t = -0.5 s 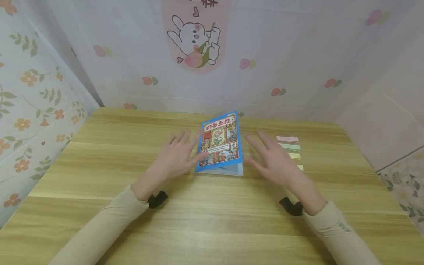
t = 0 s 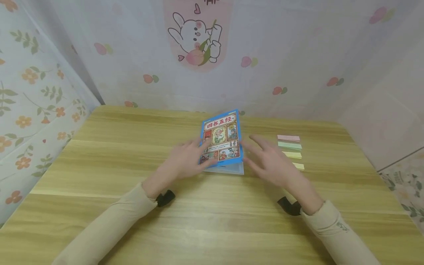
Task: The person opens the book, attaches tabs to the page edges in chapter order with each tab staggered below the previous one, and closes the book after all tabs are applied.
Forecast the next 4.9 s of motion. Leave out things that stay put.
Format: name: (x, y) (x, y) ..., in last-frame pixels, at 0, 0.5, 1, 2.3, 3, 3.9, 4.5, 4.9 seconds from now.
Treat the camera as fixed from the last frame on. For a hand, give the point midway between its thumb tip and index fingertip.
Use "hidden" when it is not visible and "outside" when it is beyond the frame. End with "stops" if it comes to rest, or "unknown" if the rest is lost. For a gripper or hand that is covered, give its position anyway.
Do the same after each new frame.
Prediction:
left hand: (217, 150) (219, 158) (217, 161) (214, 164) (214, 163) (224, 154) (225, 131) (227, 127)
right hand: (244, 151) (240, 159) (235, 162) (234, 158) (237, 152) (239, 140) (229, 135) (226, 134)

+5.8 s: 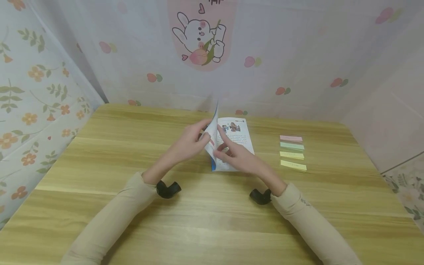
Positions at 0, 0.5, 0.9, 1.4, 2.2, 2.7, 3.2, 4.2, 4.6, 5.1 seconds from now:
left hand: (215, 127) (218, 128) (209, 131) (200, 127) (191, 128) (195, 138) (201, 143) unknown
right hand: (218, 138) (220, 141) (216, 143) (216, 147) (216, 147) (216, 147) (214, 149) (220, 135) (220, 128) (219, 126)

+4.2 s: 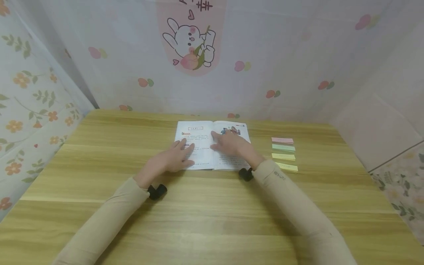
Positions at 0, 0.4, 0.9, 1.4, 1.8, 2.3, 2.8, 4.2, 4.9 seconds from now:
right hand: (213, 139) (212, 131) (212, 129) (212, 130) (212, 135) (211, 140) (211, 148) (212, 156) (222, 148)

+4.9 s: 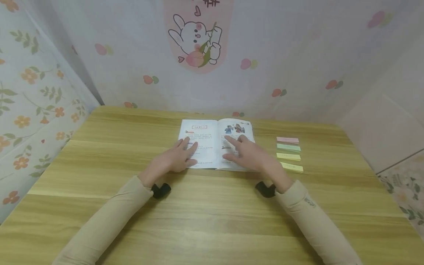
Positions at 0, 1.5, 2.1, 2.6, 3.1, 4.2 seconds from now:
right hand: (226, 147) (266, 128) (279, 129) (288, 135) (293, 140) (297, 139)

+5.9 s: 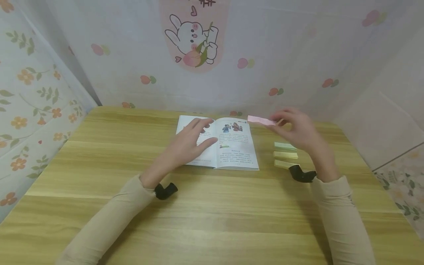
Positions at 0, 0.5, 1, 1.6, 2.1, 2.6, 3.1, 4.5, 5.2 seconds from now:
pink sticky tab pad: (262, 121) (246, 128) (237, 134) (235, 134) (236, 134) (232, 135) (231, 136) (204, 115) (186, 109)
single pink tab with writing: hidden hidden hidden hidden hidden (234, 133) (235, 133) (241, 125) (240, 125)
left hand: (217, 130) (226, 130) (231, 135) (230, 135) (230, 136) (229, 137) (229, 136) (201, 114) (183, 106)
right hand: (272, 125) (256, 131) (248, 137) (245, 138) (246, 136) (249, 137) (250, 135) (257, 128) (257, 129)

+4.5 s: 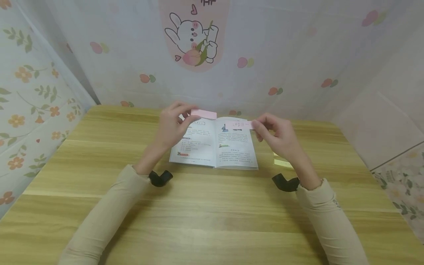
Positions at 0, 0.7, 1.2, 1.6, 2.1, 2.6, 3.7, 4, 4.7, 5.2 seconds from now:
pink sticky tab pad: (204, 114) (186, 108) (173, 106) (163, 108) (154, 115) (150, 120) (144, 126) (143, 127) stops
single pink tab with writing: (240, 124) (240, 125) (240, 125) (240, 125) (240, 126) (240, 126) (240, 126) (241, 126) (244, 124) (251, 121)
left hand: (201, 113) (183, 105) (169, 104) (159, 104) (150, 112) (146, 115) (138, 125) (136, 128) (135, 129) (141, 110)
right hand: (257, 128) (257, 128) (256, 128) (256, 128) (255, 129) (255, 129) (256, 130) (257, 129) (261, 127) (267, 124)

